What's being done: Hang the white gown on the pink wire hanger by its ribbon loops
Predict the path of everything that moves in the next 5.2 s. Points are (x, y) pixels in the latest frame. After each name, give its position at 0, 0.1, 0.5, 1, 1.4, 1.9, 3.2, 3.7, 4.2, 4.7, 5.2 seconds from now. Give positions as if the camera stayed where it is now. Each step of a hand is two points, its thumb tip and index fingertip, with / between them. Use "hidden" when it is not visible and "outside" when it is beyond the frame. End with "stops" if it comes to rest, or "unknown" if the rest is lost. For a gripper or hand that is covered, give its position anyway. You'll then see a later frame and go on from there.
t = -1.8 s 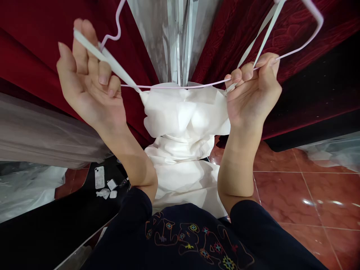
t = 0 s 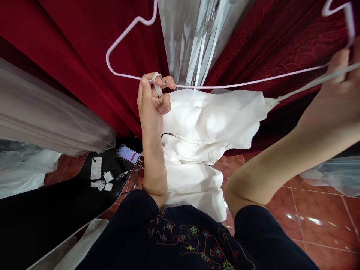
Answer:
left hand: (145, 77)/(160, 87) (146, 76)/(162, 86) (152, 78)/(167, 88) (127, 91)/(123, 79) (162, 66)/(158, 35) (129, 64)/(126, 51) (131, 78)/(140, 85) (131, 77)/(140, 85) (134, 80)/(147, 91) (140, 85)/(148, 71) (161, 86)/(164, 87)

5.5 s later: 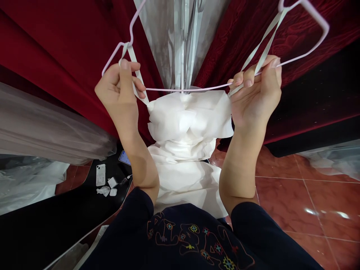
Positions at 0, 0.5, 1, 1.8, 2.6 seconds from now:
pink wire hanger: (191, 90) (200, 88) (183, 91) (194, 90) (192, 92)
left hand: (124, 61)/(143, 70) (96, 88)/(96, 77) (103, 90)/(122, 97) (103, 93)/(128, 102) (116, 98)/(114, 87)
right hand: (287, 56)/(263, 70) (289, 55)/(266, 67) (266, 66)/(253, 65) (327, 55)/(298, 56) (288, 58)/(270, 62)

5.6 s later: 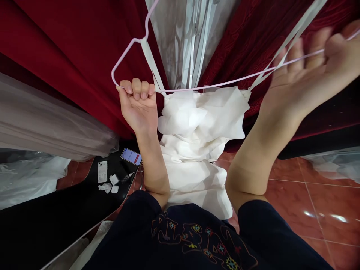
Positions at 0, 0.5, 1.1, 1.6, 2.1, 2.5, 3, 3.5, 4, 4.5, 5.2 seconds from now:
pink wire hanger: (208, 86) (206, 88) (199, 86) (196, 86) (196, 86) (205, 87) stops
left hand: (110, 82)/(132, 96) (112, 82)/(132, 90) (123, 63)/(151, 75) (109, 81)/(118, 72) (110, 83)/(134, 95) (111, 83)/(139, 96) (114, 82)/(135, 96) (116, 84)/(133, 97) (120, 83)/(139, 94) (122, 95)/(118, 78) (139, 49)/(144, 40)

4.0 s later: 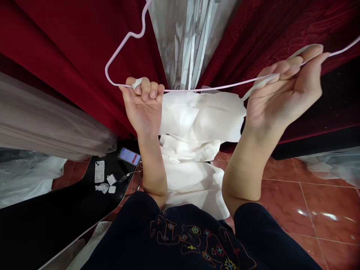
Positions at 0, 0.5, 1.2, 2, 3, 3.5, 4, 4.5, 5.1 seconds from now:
pink wire hanger: (205, 89) (206, 89) (205, 89) (204, 84) (205, 89) (210, 86) (212, 86) (205, 83) (202, 86)
left hand: (120, 82)/(139, 94) (121, 93)/(117, 76) (140, 47)/(145, 38) (108, 74)/(123, 81) (106, 75)/(122, 95) (109, 75)/(128, 96) (116, 76)/(131, 95) (114, 79)/(133, 78) (144, 69)/(159, 82)
right hand: (322, 58)/(312, 53) (332, 48)/(304, 60) (339, 45)/(294, 61) (318, 44)/(291, 56) unknown

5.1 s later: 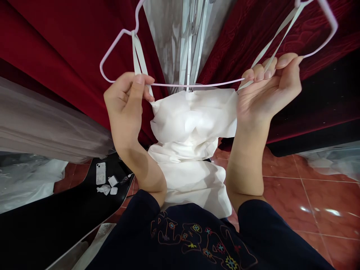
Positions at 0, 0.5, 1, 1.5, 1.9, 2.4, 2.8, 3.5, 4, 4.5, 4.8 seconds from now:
pink wire hanger: (200, 86) (204, 83) (198, 84) (204, 84) (198, 83) (209, 83) (204, 87) (204, 89) (206, 88) (202, 87) (202, 84)
left hand: (141, 71)/(157, 83) (88, 78)/(91, 66) (99, 81)/(124, 78) (112, 79)/(129, 73) (108, 78)/(126, 70) (118, 80)/(132, 73) (126, 90)/(125, 75) (131, 54)/(130, 46) (144, 55)/(151, 46) (106, 79)/(118, 83) (103, 78)/(120, 95)
right hand: (311, 58)/(281, 69) (318, 60)/(289, 67) (302, 56)/(282, 65) (319, 32)/(294, 57) unknown

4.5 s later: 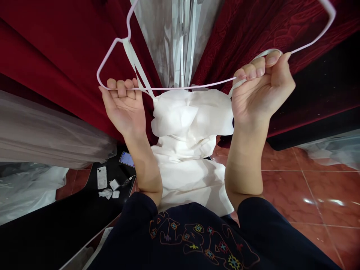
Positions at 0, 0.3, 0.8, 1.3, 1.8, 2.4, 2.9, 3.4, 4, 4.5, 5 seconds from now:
pink wire hanger: (194, 87) (194, 85) (197, 85) (201, 84) (202, 83) (199, 86) (199, 86) (198, 85) (182, 87) (196, 86) (199, 83)
left hand: (100, 85)/(111, 88) (96, 84)/(114, 99) (93, 80)/(109, 98) (98, 81)/(112, 97) (104, 83)/(119, 100) (104, 84)/(119, 93) (147, 89)/(155, 95) (80, 70)/(83, 53) (108, 86)/(128, 93) (113, 87)/(135, 97) (113, 85)/(131, 95)
right hand: (302, 46)/(273, 67) (299, 46)/(275, 50) unknown

